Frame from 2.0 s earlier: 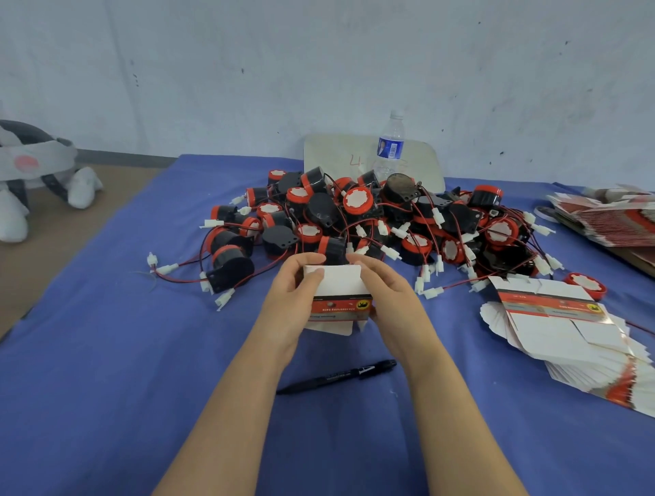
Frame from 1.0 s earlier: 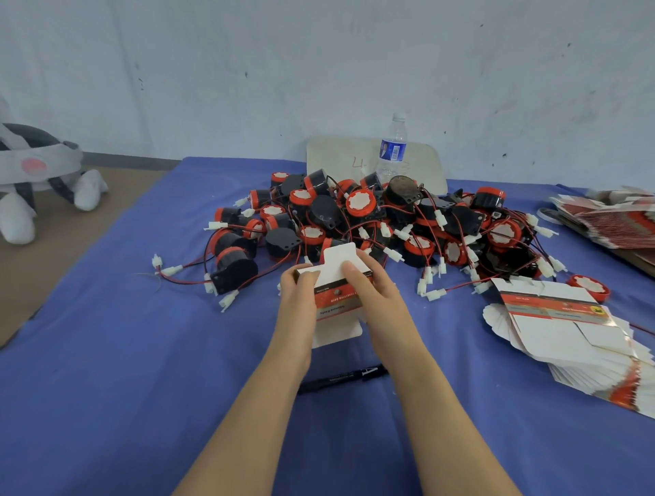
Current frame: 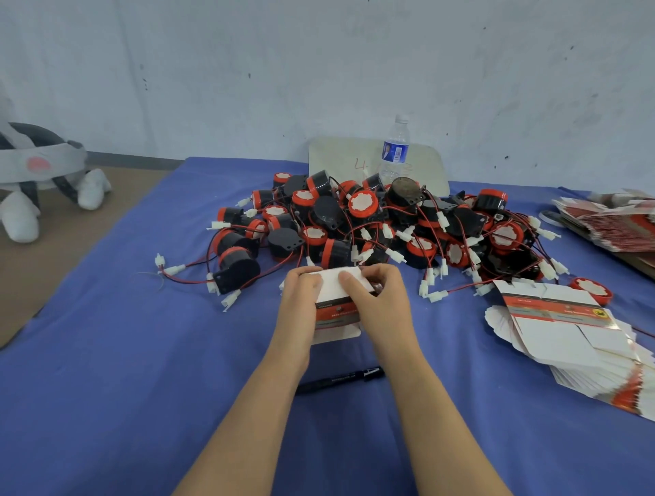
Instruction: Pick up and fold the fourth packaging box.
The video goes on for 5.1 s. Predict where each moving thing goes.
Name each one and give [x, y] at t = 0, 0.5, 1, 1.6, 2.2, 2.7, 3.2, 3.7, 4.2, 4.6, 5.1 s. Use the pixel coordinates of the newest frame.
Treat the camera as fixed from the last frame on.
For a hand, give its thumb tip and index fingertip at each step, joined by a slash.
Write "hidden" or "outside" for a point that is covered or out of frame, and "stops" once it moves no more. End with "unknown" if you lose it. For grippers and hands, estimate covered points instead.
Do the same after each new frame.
red and white packaging box: [336, 303] [342, 300] [356, 283] [348, 273] [311, 290] [313, 289] [332, 272] [348, 288] [335, 294] [332, 305] [333, 309]
left hand: [315, 278]/[324, 267] [327, 292]/[329, 266] [373, 302]/[339, 245] [310, 258]/[336, 267] [305, 285]/[300, 273] [300, 270]/[305, 267] [316, 274]/[285, 254] [320, 263]/[331, 253] [298, 259]/[312, 279] [277, 287]/[279, 271] [285, 269]/[266, 255]
right hand: [345, 271]/[354, 270] [350, 290]/[349, 267] [391, 248]/[359, 250] [376, 248]/[349, 245] [332, 275]/[305, 260] [338, 273]/[310, 271] [347, 268]/[341, 287] [373, 267]/[358, 273] [351, 272]/[342, 290] [375, 291]/[369, 286] [385, 277]/[375, 277]

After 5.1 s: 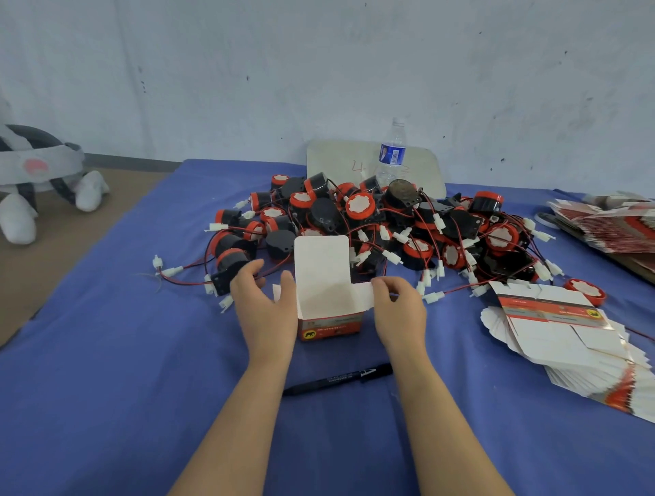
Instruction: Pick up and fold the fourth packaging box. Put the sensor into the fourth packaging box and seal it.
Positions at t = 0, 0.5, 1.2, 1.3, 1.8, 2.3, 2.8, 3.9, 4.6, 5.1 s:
black and red wired sensor: [368, 260] [368, 260] [418, 254] [398, 253] [348, 268] [337, 274] [329, 287] [329, 302] stops
left hand: [283, 270]/[264, 256] [276, 283]/[281, 272] [297, 280]/[282, 252] [300, 263]/[284, 235] [350, 258]/[340, 249] [316, 255]/[333, 252] [301, 275]/[296, 272] [328, 293]/[313, 275] [326, 292]/[304, 273] [327, 292]/[314, 276]
right hand: [382, 278]/[372, 278] [374, 287]/[369, 265] [433, 259]/[417, 244] [413, 258]/[394, 243] [352, 264]/[353, 232] [362, 260]/[344, 257] [354, 267]/[354, 288] [373, 290]/[350, 281] [386, 235]/[356, 277] [370, 242]/[357, 266]

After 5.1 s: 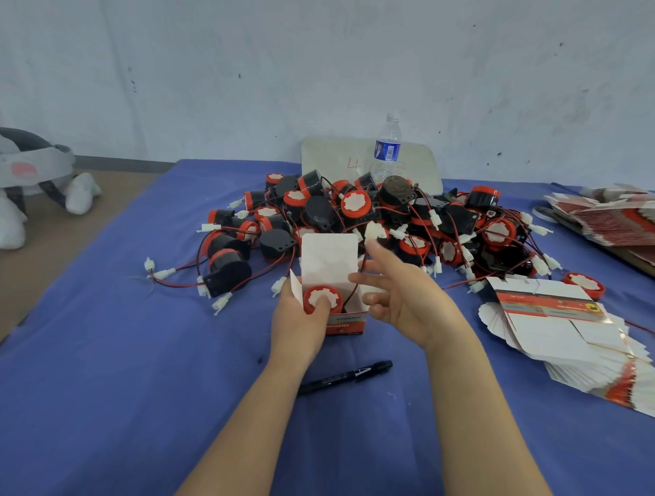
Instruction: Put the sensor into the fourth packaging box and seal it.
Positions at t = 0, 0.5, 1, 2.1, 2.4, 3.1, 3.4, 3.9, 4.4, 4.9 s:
right hand: [364, 240]/[352, 264] [352, 247]/[338, 255] [369, 236]/[350, 264] [384, 284]/[366, 283] [349, 264]/[342, 276] [368, 275]/[363, 288] [369, 275]/[361, 274] [356, 294]/[359, 298] [333, 315]/[340, 319] [345, 278]/[345, 279]

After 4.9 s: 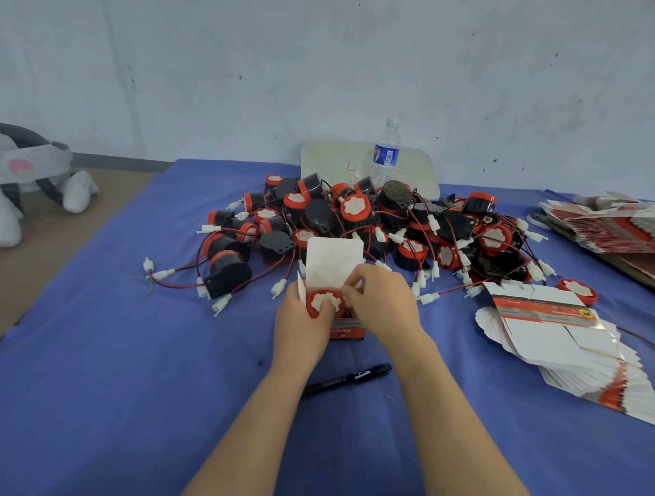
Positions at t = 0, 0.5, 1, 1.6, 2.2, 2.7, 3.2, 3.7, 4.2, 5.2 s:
left hand: [323, 296]/[318, 282] [324, 297]/[319, 283] [327, 296]/[317, 281] [323, 288]/[335, 291] [315, 296]/[325, 286] [317, 295]/[324, 276] [320, 298]/[329, 276] [319, 297]/[326, 275] [318, 297]/[326, 276] [315, 296]/[317, 273]
right hand: [345, 281]/[345, 282] [358, 290]/[357, 296] [353, 294]/[367, 277] [359, 293]/[367, 260] [348, 289]/[363, 286] [348, 293]/[357, 275] [350, 286]/[360, 284] [356, 297]/[357, 286] [358, 301]/[353, 295] [352, 313]/[356, 300]

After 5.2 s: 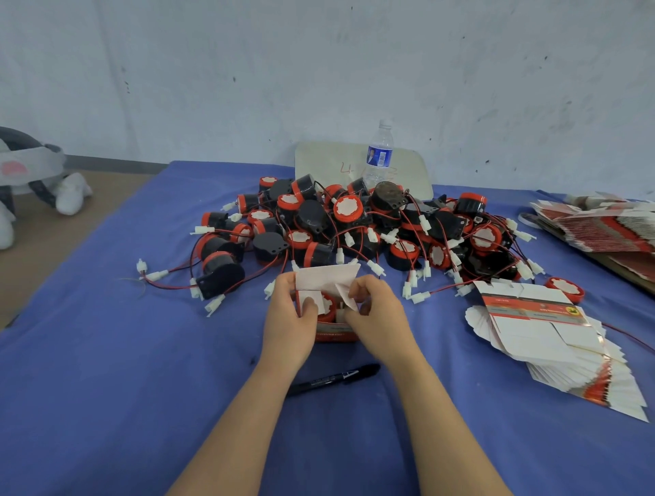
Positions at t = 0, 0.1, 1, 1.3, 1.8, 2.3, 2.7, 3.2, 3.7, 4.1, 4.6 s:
left hand: [307, 296]/[309, 273] [305, 296]/[308, 274] [330, 304]/[317, 276] [330, 300]/[316, 274] [327, 298]/[305, 272] [321, 296]/[307, 272] [323, 298]/[309, 273] [325, 298]/[309, 274] [324, 278]/[321, 275] [314, 297]/[318, 270] [314, 296]/[314, 270]
right hand: [343, 312]/[347, 299] [337, 310]/[341, 298] [334, 289]/[347, 287] [331, 288]/[352, 280] [380, 292]/[354, 284] [342, 295]/[343, 313] [338, 278]/[349, 287] [341, 293]/[337, 290] [347, 297]/[351, 287] [346, 293]/[358, 275] [338, 293]/[353, 295]

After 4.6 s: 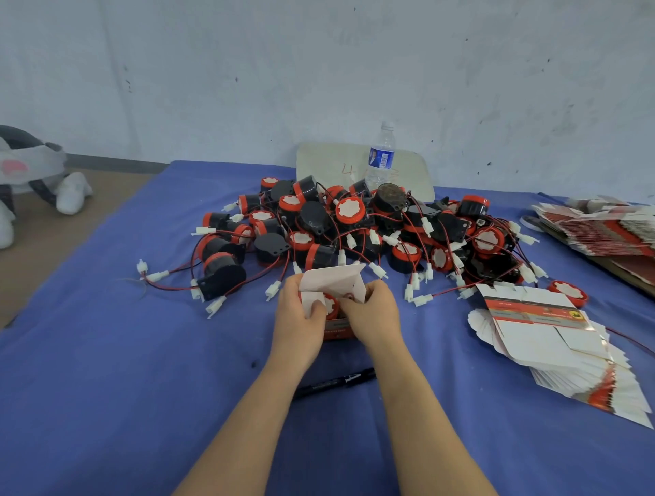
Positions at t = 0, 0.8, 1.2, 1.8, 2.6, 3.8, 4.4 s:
left hand: [316, 298]/[316, 272] [320, 301]/[306, 267] [324, 297]/[327, 279] [326, 294]/[329, 276] [323, 294]/[330, 288] [299, 304]/[327, 299] [325, 309]/[332, 292]
right hand: [339, 295]/[355, 298] [351, 294]/[357, 291] [353, 295]/[357, 290] [350, 292]/[348, 280] [353, 286]/[351, 278] [321, 319]/[320, 286] [323, 315]/[322, 285]

